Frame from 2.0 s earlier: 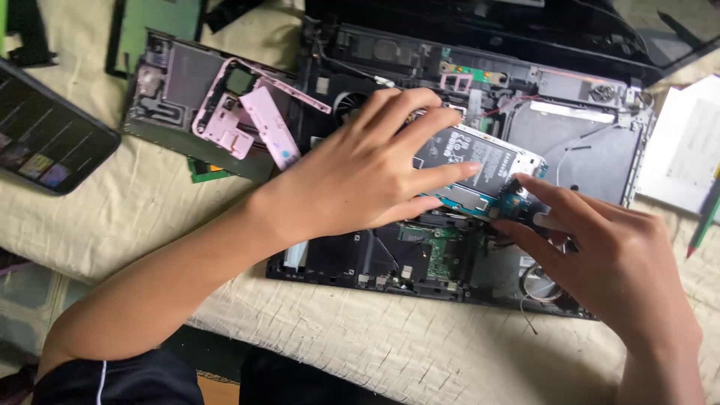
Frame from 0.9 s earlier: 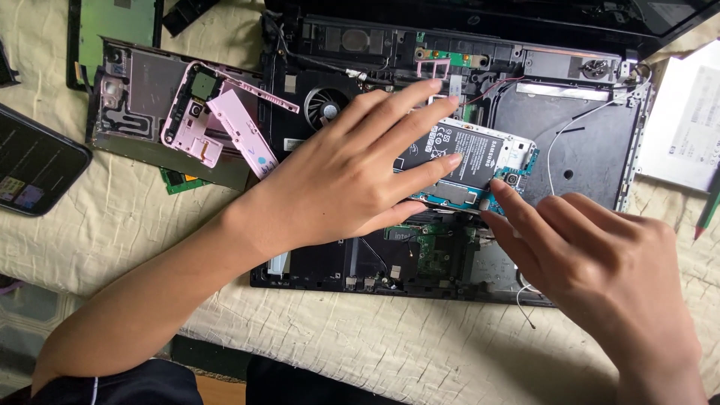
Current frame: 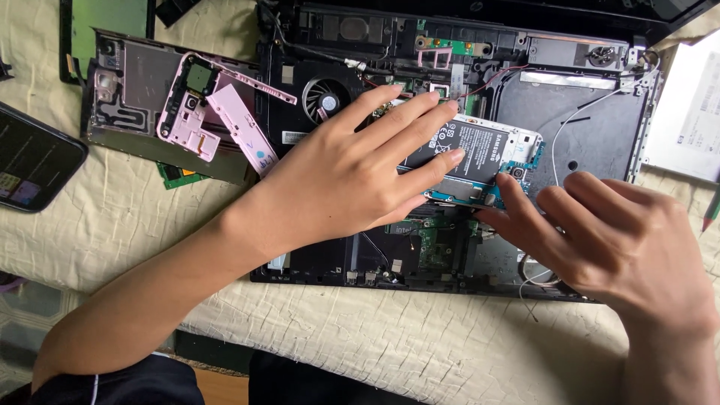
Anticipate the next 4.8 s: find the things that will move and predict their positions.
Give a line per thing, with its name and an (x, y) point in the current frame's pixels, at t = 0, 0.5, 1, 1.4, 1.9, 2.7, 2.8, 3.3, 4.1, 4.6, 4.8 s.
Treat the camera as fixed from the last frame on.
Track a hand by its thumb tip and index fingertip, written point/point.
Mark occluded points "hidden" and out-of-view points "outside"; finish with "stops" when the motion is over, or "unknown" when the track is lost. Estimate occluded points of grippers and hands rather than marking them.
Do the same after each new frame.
opened Samsung phone with blue circuit board: (467, 158) (468, 160) (459, 157) (449, 150) (442, 147) (452, 154) (449, 154) (446, 153) (435, 148) stops
left hand: (432, 186)/(455, 152) (424, 202)/(458, 153) (440, 175)/(446, 150) (406, 165)/(460, 167) (410, 178)/(459, 167) (403, 158)/(428, 139) (398, 161)/(427, 141) (388, 144)/(424, 136) (354, 112)/(401, 117) (369, 130)/(384, 98) (374, 167)/(385, 107)
right hand: (485, 214)/(497, 176) (521, 236)/(540, 174) (505, 238)/(500, 184) (511, 233)/(495, 174) (533, 221)/(541, 137) (570, 218)/(519, 187) (564, 230)/(517, 184) (547, 221)/(512, 180) (539, 230)/(504, 189) stops

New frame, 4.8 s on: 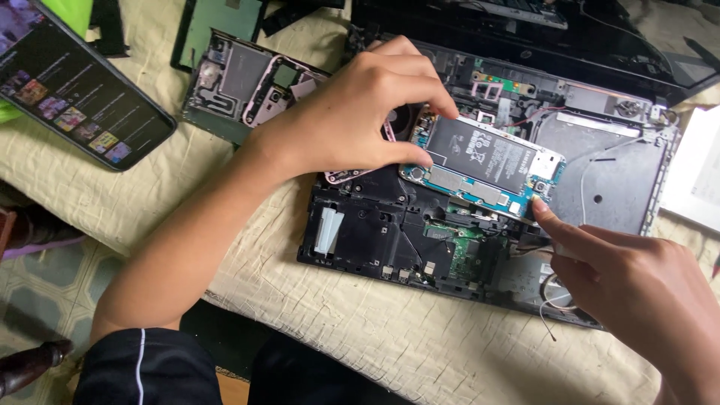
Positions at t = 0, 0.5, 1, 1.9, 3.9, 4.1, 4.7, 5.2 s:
opened Samsung phone with blue circuit board: (483, 164) (486, 166) (485, 167) (484, 166) (478, 172) (477, 171) (501, 172) (498, 170)
left hand: (428, 172)/(450, 121) (421, 170)/(439, 135) (421, 180)/(443, 137) (420, 189)/(449, 132) unknown
right hand: (563, 253)/(535, 212) (564, 250)/(535, 212) (560, 253)/(534, 209) (561, 250)/(530, 210) (554, 266)/(535, 210) (550, 261)/(531, 205) (617, 264)/(596, 237) (712, 96)/(703, 93)

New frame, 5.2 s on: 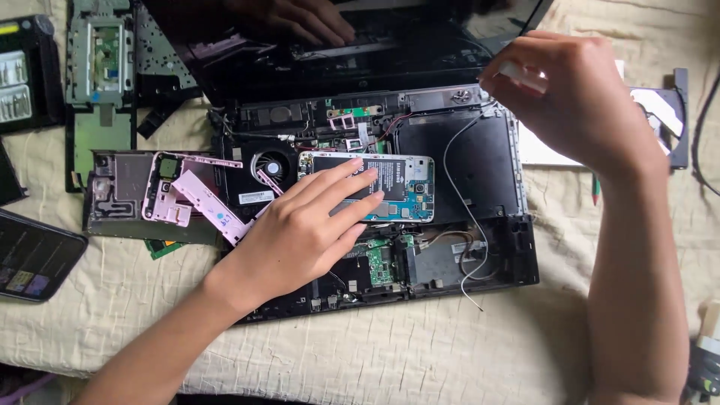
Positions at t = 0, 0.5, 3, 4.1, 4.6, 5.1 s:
white precision screwdriver: (520, 75) (569, 40) (531, 115) (456, 90) (418, 196) (406, 192)
left hand: (360, 225)/(379, 196) (356, 225)/(378, 193) (434, 116)/(431, 98) (302, 168)/(310, 170) (329, 211)/(318, 198) (327, 212)/(319, 198)
right hand: (492, 80)/(486, 79) (541, 42)/(527, 56) (538, 100)/(526, 106) (472, 78)/(454, 76) (405, 220)/(407, 183) (392, 193)/(401, 182)

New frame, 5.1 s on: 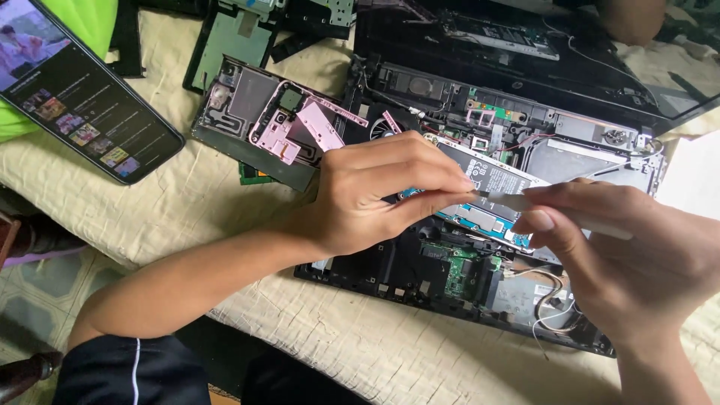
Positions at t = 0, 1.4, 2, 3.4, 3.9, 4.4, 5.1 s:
white precision screwdriver: (551, 213) (552, 214) (549, 211) (637, 239) (610, 236) (607, 224) (601, 223)
left hand: (468, 203)/(471, 186) (468, 214)/(473, 195) (470, 217)/(474, 197) (466, 278)/(519, 213) (458, 275)/(507, 217) (457, 261)/(507, 208) (457, 257)/(504, 206)
right hand: (534, 208)/(548, 200) (548, 210)/(539, 199) (548, 207)/(530, 197) (611, 246)/(619, 229) (563, 228)/(585, 241) (555, 202)/(580, 217) (552, 202)/(583, 220)

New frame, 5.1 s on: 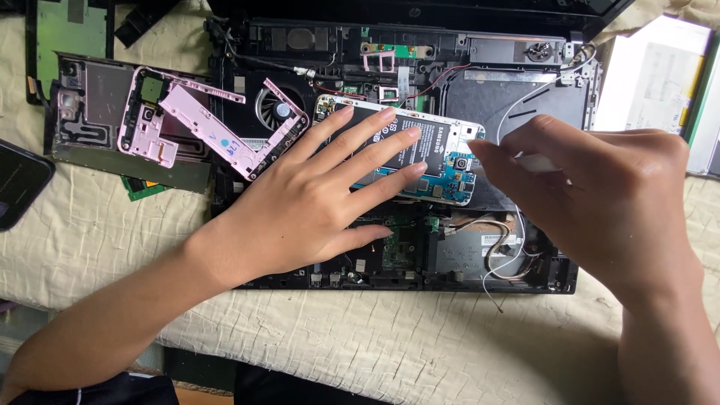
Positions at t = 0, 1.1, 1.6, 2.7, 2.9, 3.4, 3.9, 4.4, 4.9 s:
white precision screwdriver: (531, 163) (506, 172) (502, 175) (491, 175) (490, 176) (490, 176) (488, 177) (491, 174) (495, 172)
right hand: (477, 150)/(511, 164) (483, 157)/(489, 158) (494, 169)/(483, 151) (507, 164)/(478, 145) (500, 166)/(483, 154) (496, 166)/(480, 132) (492, 174)/(485, 150) (495, 159)/(485, 130) (499, 157)/(493, 129)

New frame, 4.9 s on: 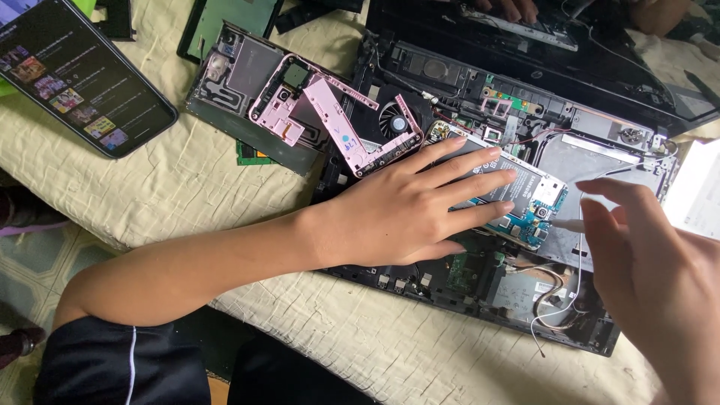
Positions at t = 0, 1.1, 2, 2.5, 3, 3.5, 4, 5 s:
white precision screwdriver: (577, 226) (602, 233) (595, 233) outside (714, 157) (707, 156) outside (668, 165)
right hand: (587, 214)/(584, 189) (566, 225)/(565, 229) (562, 227)/(560, 232) outside (679, 130)/(688, 132) (682, 132)/(690, 135) outside (661, 152)/(640, 144)

